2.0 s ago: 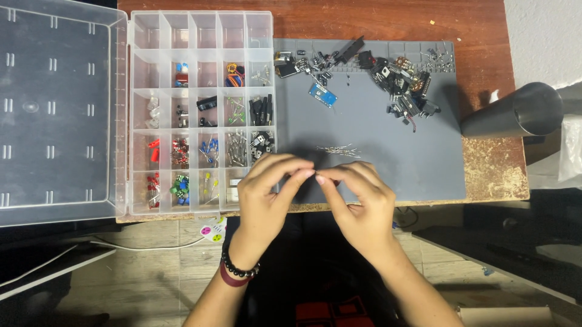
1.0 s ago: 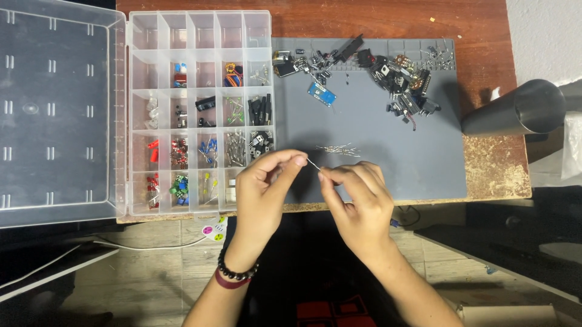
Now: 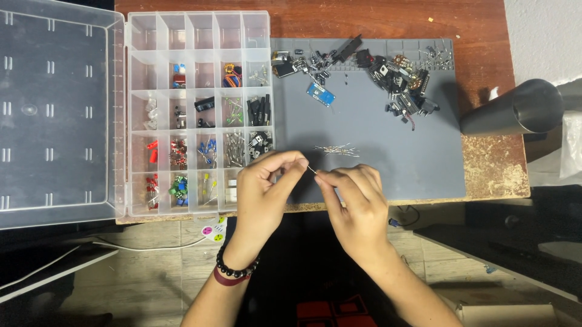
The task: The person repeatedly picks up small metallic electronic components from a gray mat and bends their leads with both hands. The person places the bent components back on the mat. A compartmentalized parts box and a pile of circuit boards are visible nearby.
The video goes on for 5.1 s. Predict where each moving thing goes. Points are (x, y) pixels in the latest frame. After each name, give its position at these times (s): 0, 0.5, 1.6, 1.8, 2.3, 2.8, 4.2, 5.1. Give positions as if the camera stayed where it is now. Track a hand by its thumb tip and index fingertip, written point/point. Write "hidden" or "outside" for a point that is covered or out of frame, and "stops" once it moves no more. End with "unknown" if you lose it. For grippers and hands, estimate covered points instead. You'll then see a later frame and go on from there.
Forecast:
small resistor with wire leads: (316, 172) (325, 167) (302, 173) (289, 178) (274, 186) hidden hidden hidden
small resistor with wire leads: hidden hidden hidden hidden hidden hidden (337, 151) (308, 151)
left hand: (305, 165)/(308, 160) (327, 173)/(324, 164) (294, 163)/(291, 158) (262, 160)/(261, 157) (233, 163)/(232, 162) (240, 163)/(239, 163) (311, 157)/(321, 138) (299, 154)/(300, 151)
right hand: (320, 176)/(318, 177) (325, 170)/(326, 172) (313, 183)/(313, 188) (302, 192)/(305, 197) (283, 197)/(289, 201) (273, 194)/(275, 190) (342, 152)/(339, 155) (340, 145)/(340, 139)

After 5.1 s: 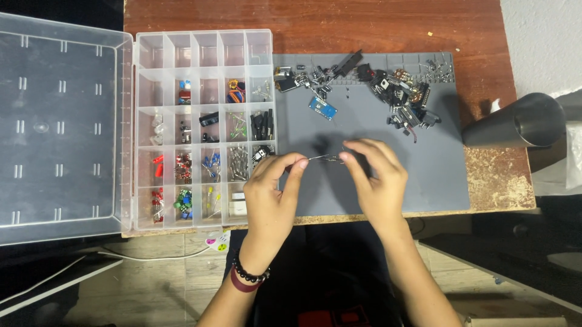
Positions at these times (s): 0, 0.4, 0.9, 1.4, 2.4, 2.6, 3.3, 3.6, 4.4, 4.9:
small resistor with wire leads: (312, 158) (322, 169) (318, 175) (315, 176) (310, 187) (309, 187) (314, 179) stops
left hand: (303, 160)/(304, 158) (317, 168)/(318, 165) (315, 174)/(315, 171) (309, 178)/(313, 174) (307, 191)/(308, 185) (304, 189)/(307, 186) (285, 174)/(288, 167) (310, 189)/(307, 177) (309, 182)/(305, 178) (299, 179)/(294, 175)
right hand: (344, 152)/(344, 145) (334, 166)/(326, 166) (318, 176)/(320, 168) (320, 174)/(318, 175) (313, 185)/(311, 185) (311, 186)/(309, 189) (321, 181)/(319, 179) stops

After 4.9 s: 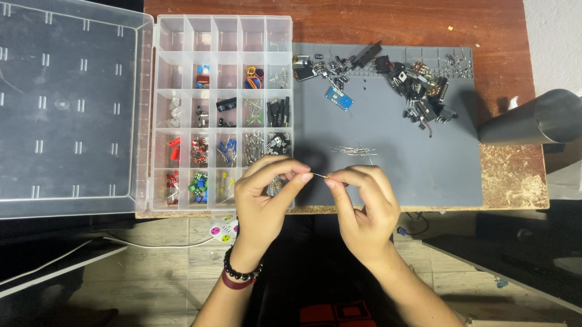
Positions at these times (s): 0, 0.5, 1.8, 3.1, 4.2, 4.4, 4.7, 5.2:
small resistor with wire leads: (325, 177) (325, 179) (311, 179) hidden hidden hidden hidden hidden
small resistor with wire leads: hidden hidden hidden (360, 154) (342, 168) (340, 167) (336, 168) (337, 173)
left hand: (311, 174)/(307, 169) (324, 182)/(323, 173) (301, 172)/(301, 170) (303, 167)/(301, 162) (336, 173)/(342, 166) (332, 169)/(336, 168) (332, 171)/(333, 168) (332, 175)/(336, 171)
right hand: (331, 174)/(329, 176) (329, 176)/(327, 178) (323, 184)/(326, 185) (365, 160)/(371, 155) (350, 169)/(342, 168) (346, 166)/(339, 159) (335, 171)/(338, 163) (349, 168)/(340, 170)

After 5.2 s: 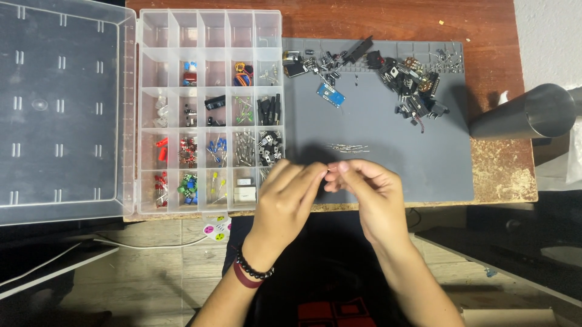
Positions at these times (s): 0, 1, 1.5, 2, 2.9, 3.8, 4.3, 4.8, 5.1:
left hand: (324, 173)/(328, 168) (331, 179)/(336, 176) (320, 176)/(325, 170) (312, 174)/(317, 168) (243, 155)/(244, 153) (254, 158)/(255, 154) (305, 169)/(309, 166) (319, 167)/(323, 165) (329, 165)/(332, 153)
right hand: (341, 164)/(331, 167) (356, 164)/(355, 166) (331, 172)/(335, 170) (364, 156)/(362, 159) (290, 190)/(293, 190) (289, 174)/(290, 176) (342, 153)/(341, 151) (345, 152)/(345, 152) (345, 153)/(349, 148)

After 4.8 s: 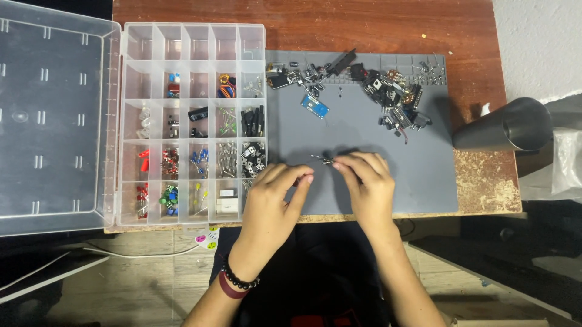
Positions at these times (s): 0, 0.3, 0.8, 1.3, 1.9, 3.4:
small resistor with wire leads: (326, 161) (329, 161) (328, 166) (322, 164) (321, 178) (323, 183)
left hand: (309, 176)/(313, 173) (319, 174)/(322, 161) (322, 169)/(323, 166) (314, 168)/(316, 166) (314, 179)/(319, 177) (313, 183)/(319, 179)
right hand: (337, 161)/(336, 160) (336, 162)/(340, 157) (333, 164)/(337, 160) (330, 166)/(336, 156) (332, 177)/(329, 178) (328, 178)/(327, 183)

